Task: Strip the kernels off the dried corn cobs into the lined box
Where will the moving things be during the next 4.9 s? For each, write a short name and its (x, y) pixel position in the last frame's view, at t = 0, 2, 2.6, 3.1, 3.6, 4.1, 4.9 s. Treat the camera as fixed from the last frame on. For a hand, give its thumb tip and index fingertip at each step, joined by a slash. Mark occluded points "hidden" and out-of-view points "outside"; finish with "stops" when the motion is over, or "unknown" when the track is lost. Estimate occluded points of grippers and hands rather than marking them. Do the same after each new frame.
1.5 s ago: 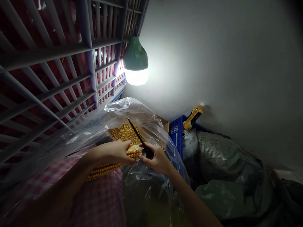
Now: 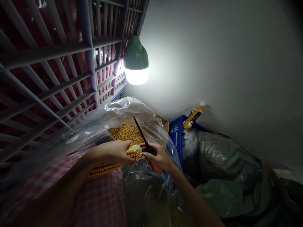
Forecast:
black tool with orange handle: (149, 148) (154, 154) (156, 152) (155, 151) (155, 152) (150, 156) (151, 157)
left hand: (136, 162)/(131, 154) (135, 169)/(139, 160) (137, 170)/(140, 160) (138, 170)/(141, 161) unknown
right hand: (142, 155)/(138, 149) (147, 164)/(142, 154) (148, 160)/(143, 152) (147, 156)/(141, 152) (145, 156)/(139, 151) (145, 162)/(138, 150) (145, 162)/(138, 149)

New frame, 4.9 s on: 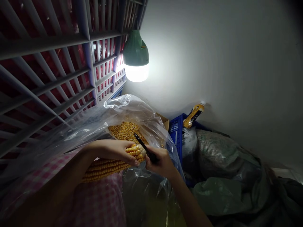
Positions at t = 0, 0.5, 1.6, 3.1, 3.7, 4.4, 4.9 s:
dried yellow corn cob: (114, 165) (114, 165) (113, 162) hidden (118, 161) stops
left hand: (138, 166)/(139, 157) (137, 167)/(139, 158) (138, 149)/(135, 152) unknown
right hand: (145, 159)/(138, 147) (144, 165)/(140, 149) (142, 151)/(140, 155) (148, 162)/(149, 165) (148, 161)/(153, 165) stops

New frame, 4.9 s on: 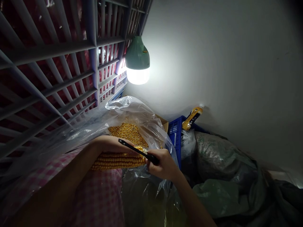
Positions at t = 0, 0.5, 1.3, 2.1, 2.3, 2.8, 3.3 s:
black tool with orange handle: (147, 156) (147, 154) (150, 158) (151, 157) (148, 159) (153, 152) (148, 157)
left hand: (140, 156)/(141, 157) (141, 156)/(142, 156) (140, 152)/(139, 155) (139, 151)/(139, 154) (141, 150)/(139, 154) (140, 148)/(138, 154) unknown
right hand: (148, 163)/(151, 166) (144, 164)/(151, 165) (147, 163)/(147, 160) (146, 161)/(144, 157) (146, 164)/(143, 154) (147, 157)/(143, 156) (145, 161)/(143, 148)

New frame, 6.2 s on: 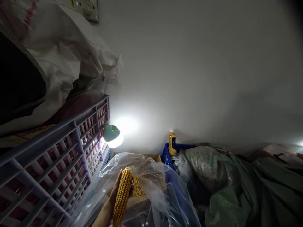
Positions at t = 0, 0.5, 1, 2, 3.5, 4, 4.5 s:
dried yellow corn cob: (122, 195) (131, 195) (135, 197) (129, 192) (135, 202) stops
black tool with orange handle: hidden hidden (147, 208) hidden hidden hidden outside
left hand: (123, 171)/(133, 175) (125, 172)/(137, 180) (130, 173)/(139, 180) (126, 172)/(136, 175) (131, 180)/(138, 187) (132, 181)/(140, 189) (131, 180)/(136, 187)

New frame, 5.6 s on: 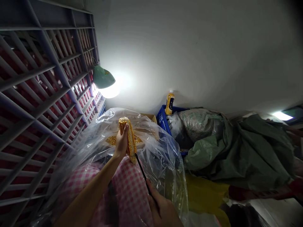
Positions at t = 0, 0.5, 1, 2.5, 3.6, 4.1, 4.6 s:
right hand: (147, 195)/(145, 179) (153, 194)/(148, 181) unknown

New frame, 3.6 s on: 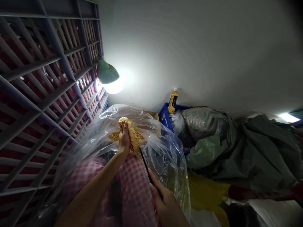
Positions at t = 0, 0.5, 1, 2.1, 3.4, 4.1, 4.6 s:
black tool with orange handle: (151, 180) (150, 179) hidden (153, 180) (146, 169) (154, 179) (151, 182)

